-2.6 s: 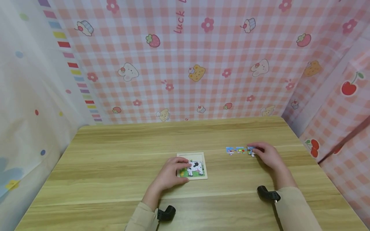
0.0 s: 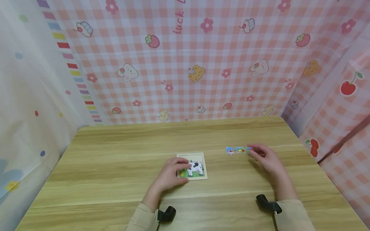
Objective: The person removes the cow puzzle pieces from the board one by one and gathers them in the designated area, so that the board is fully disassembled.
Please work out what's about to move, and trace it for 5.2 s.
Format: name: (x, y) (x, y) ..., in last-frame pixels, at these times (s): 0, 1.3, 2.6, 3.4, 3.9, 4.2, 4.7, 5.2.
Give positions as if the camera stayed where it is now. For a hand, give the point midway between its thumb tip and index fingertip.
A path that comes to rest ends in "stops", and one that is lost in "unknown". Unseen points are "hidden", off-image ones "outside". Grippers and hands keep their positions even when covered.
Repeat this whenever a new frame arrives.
left hand: (189, 170) (182, 162) stops
right hand: (245, 147) (194, 160) (182, 163) (182, 163) (182, 163) (182, 162) stops

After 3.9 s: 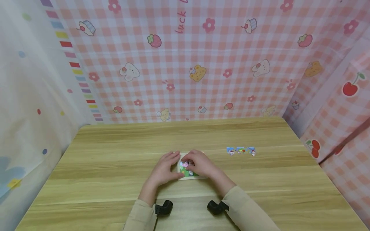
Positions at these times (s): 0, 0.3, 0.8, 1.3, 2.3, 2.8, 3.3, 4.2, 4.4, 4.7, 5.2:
pink cow snout puzzle piece: (184, 164) (184, 164) (184, 164) (184, 163) (200, 164) (218, 163) (232, 161) (233, 159) (233, 159) (232, 159) hidden
right hand: (182, 162) (183, 162) (183, 161) (184, 160) (198, 160) (215, 158) (228, 157) (230, 155) (230, 155) (229, 154) (221, 155)

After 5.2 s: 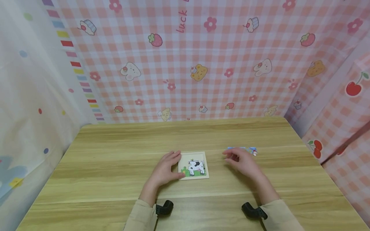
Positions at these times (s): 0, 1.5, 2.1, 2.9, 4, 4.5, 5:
white cow body puzzle piece: (193, 164) (193, 164) (193, 164) (193, 164) (193, 163) (195, 163) (208, 163)
right hand: (222, 155) (192, 160) (190, 162) (190, 162) (190, 159) (192, 158) (205, 157)

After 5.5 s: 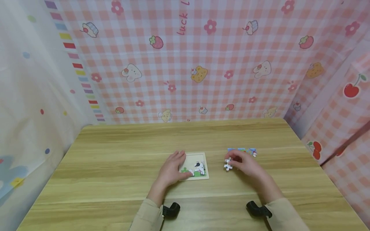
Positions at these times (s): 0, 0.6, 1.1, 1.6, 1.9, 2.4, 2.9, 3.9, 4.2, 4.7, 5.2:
white cow body puzzle piece: (228, 165) (243, 165) (245, 163) stops
right hand: (224, 158) (237, 158) (239, 156) (240, 153) (230, 154) (214, 157) (201, 158) (197, 163) stops

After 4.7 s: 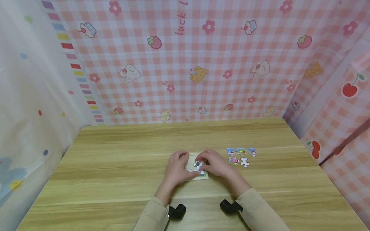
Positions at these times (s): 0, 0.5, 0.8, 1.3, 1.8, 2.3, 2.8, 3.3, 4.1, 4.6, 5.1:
black-spotted cow rump puzzle piece: (199, 164) (199, 164) (199, 164) (206, 164) (219, 164) (238, 162) (249, 162) (255, 161) stops
right hand: (196, 162) (197, 161) (197, 161) (202, 160) (216, 160) (233, 157) (244, 157) (250, 157) (244, 153) (220, 158) (200, 162)

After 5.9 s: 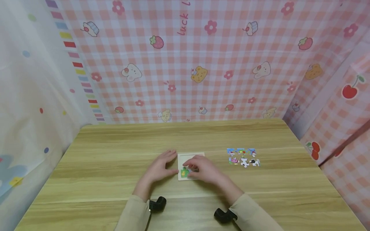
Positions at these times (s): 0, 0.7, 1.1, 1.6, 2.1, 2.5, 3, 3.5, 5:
green grass puzzle piece with yellow spot: (184, 173) (185, 173) (185, 173) (185, 173) (185, 172) (185, 172) (185, 172) (185, 173) (192, 173)

